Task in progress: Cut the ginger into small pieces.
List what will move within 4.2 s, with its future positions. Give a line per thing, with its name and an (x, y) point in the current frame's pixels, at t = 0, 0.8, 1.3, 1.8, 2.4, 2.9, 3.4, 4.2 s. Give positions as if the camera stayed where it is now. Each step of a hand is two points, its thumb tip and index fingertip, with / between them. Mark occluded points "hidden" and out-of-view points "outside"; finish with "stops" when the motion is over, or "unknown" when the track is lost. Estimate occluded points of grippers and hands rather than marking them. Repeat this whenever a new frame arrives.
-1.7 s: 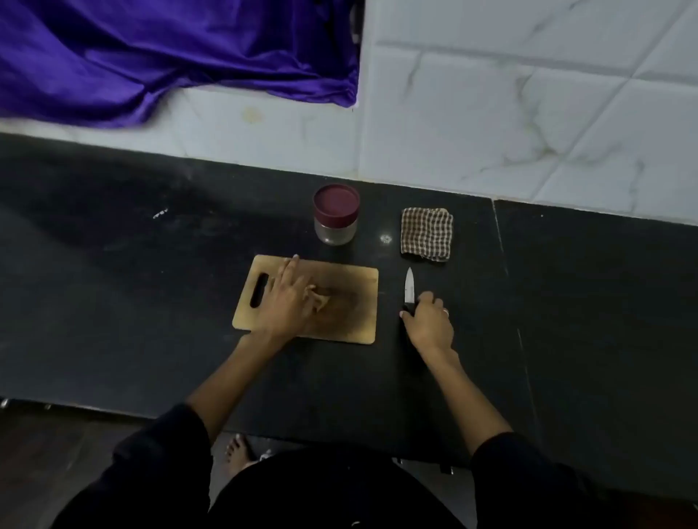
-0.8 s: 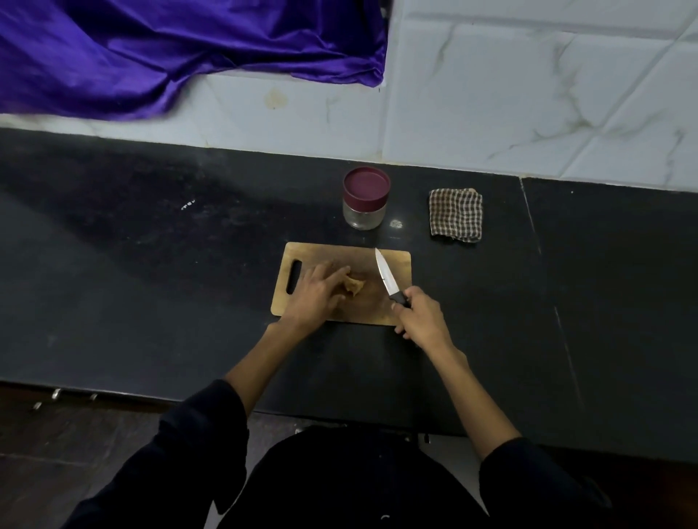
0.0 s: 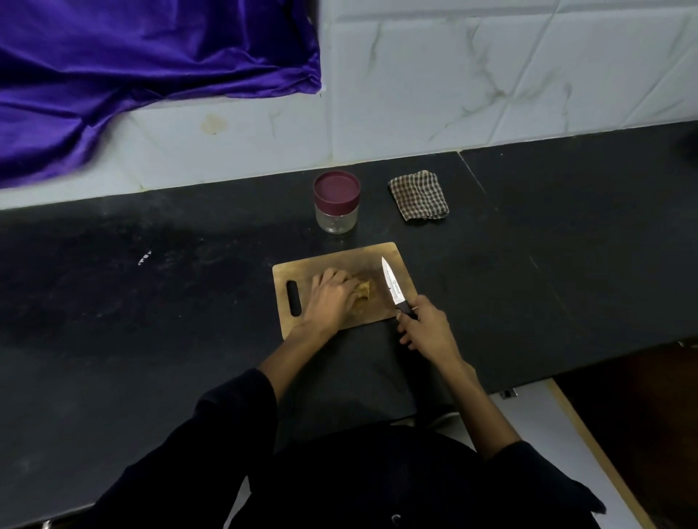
small black-handled knife: (398, 296) (381, 290) (377, 288) (377, 288) (375, 283) stops
right hand: (401, 314)/(401, 307) (380, 304)/(380, 301) (379, 305)/(380, 306) (378, 308)/(380, 308) (375, 303)/(377, 303) stops

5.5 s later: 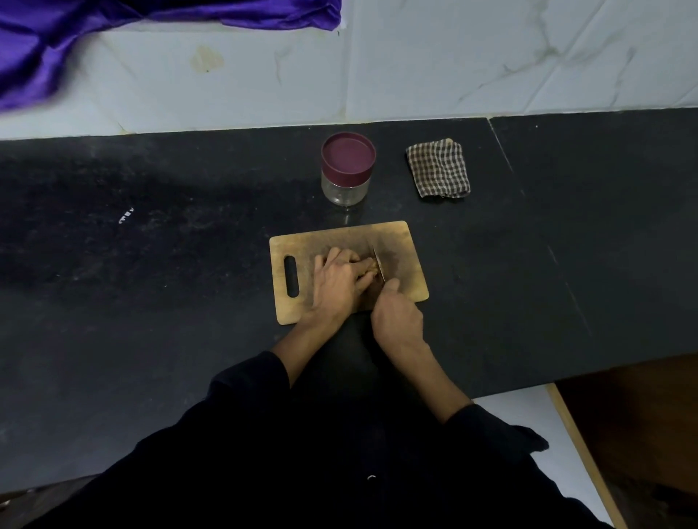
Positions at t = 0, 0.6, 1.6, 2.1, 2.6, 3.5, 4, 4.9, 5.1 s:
small black-handled knife: (382, 274) (390, 289) (389, 282) (387, 277) (385, 276) (383, 276) (396, 280) (384, 277) (381, 273)
right hand: (383, 295)/(386, 293) (397, 314)/(395, 312) (390, 302)/(391, 307) (386, 297)/(389, 300) (383, 296)/(386, 298) (389, 300)/(388, 296) (398, 302)/(398, 303) (387, 302)/(388, 299) (385, 295)/(386, 293)

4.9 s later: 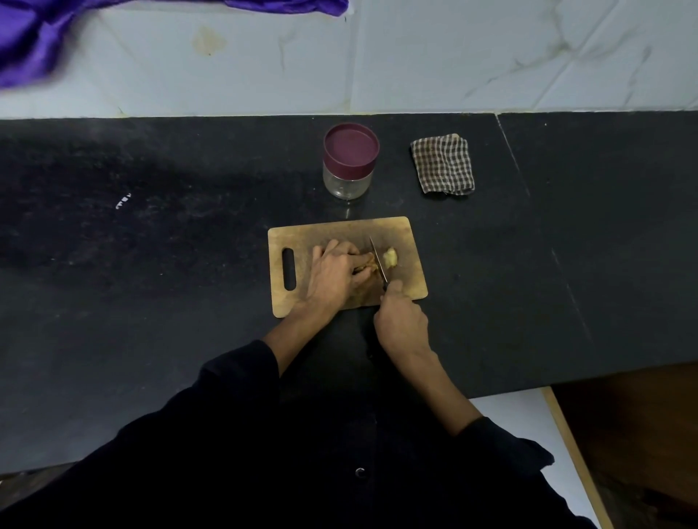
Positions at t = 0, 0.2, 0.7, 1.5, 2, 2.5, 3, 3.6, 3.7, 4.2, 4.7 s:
small black-handled knife: (383, 273) (380, 268) (383, 273) (380, 268) (380, 268) (393, 275) (395, 289) (391, 283) (387, 281) (383, 277) (378, 265)
right hand: (385, 298)/(386, 295) (383, 291)/(384, 288) (392, 299)/(390, 294) (384, 287)/(385, 284) (388, 294)/(387, 293) (394, 296)/(396, 297) (394, 305)/(394, 306) (386, 302)/(388, 306) (384, 302)/(387, 307) (386, 303)/(386, 301) (381, 291)/(383, 282)

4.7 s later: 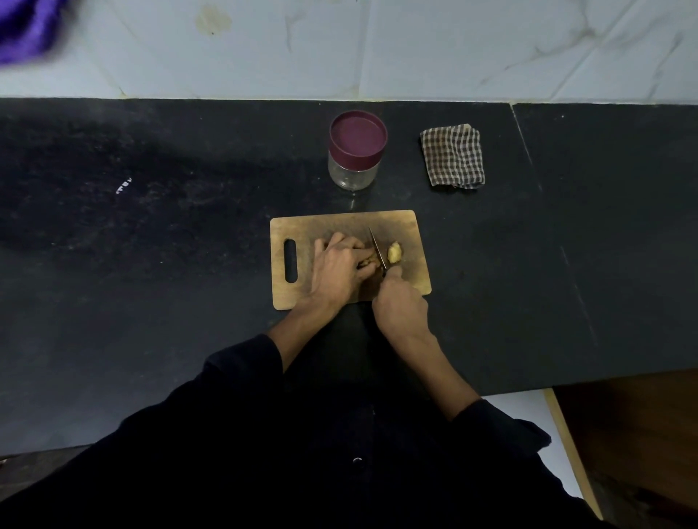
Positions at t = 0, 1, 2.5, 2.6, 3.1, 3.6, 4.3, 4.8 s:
small black-handled knife: (382, 260) (385, 271) (395, 287) (397, 291) (391, 277) (387, 274) (379, 258) (382, 267)
right hand: (383, 286)/(387, 278) (393, 299)/(391, 294) (391, 300)/(394, 313) (393, 301)/(396, 315) (386, 293)/(389, 302) (384, 294)/(387, 298) (379, 282)/(383, 279) (384, 288)/(386, 286)

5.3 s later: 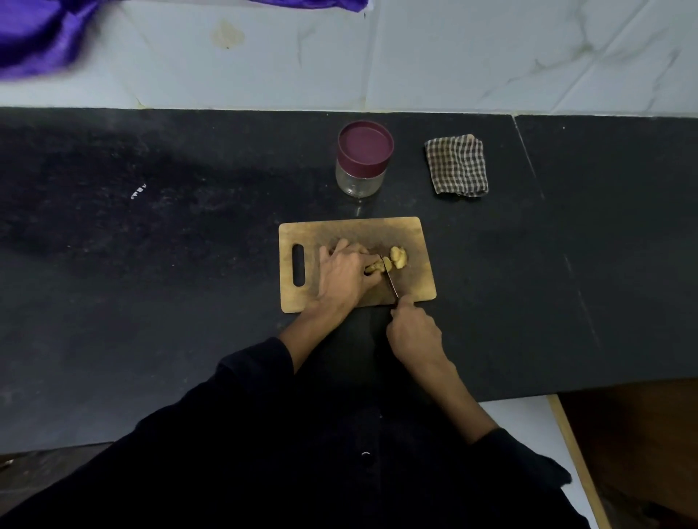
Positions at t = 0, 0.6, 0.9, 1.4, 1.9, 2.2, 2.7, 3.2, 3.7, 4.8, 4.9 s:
small black-handled knife: (393, 287) (401, 286) (396, 285) (395, 282) (391, 276) (386, 267) (383, 260) (394, 283) (396, 286) (394, 281) (392, 281)
right hand: (396, 308)/(398, 309) (399, 303)/(400, 309) (394, 300)/(396, 307) (390, 297)/(393, 303) (389, 296)/(393, 299) (387, 288)/(390, 288) (385, 284)/(386, 279) (395, 306)/(398, 312) (393, 302)/(395, 307) (390, 295)/(390, 304) (389, 294)/(389, 303)

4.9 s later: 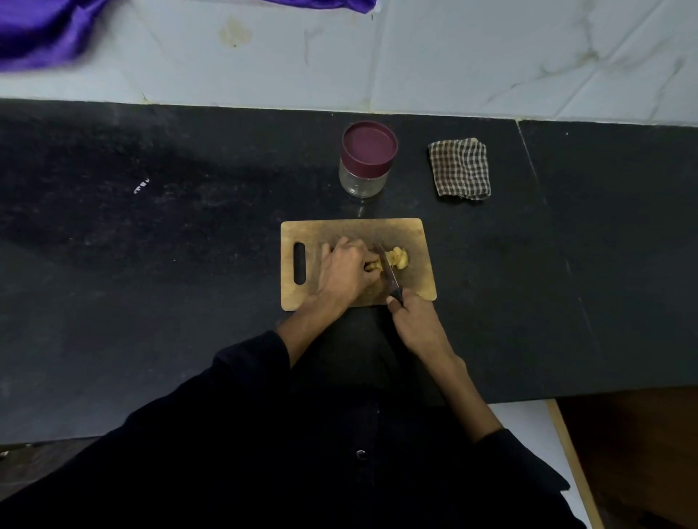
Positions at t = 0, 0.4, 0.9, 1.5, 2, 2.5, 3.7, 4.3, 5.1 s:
small black-handled knife: (393, 281) (389, 278) (385, 267) (394, 268) (387, 269) (384, 262) (389, 280) (392, 287) (390, 287)
right hand: (389, 295)/(390, 304) (389, 298)/(392, 301) (386, 289)/(389, 288) (387, 283)/(389, 287) (385, 288)/(388, 293) (383, 286)/(385, 282) (389, 302)/(392, 304) (394, 312)/(396, 312) (391, 310)/(395, 313)

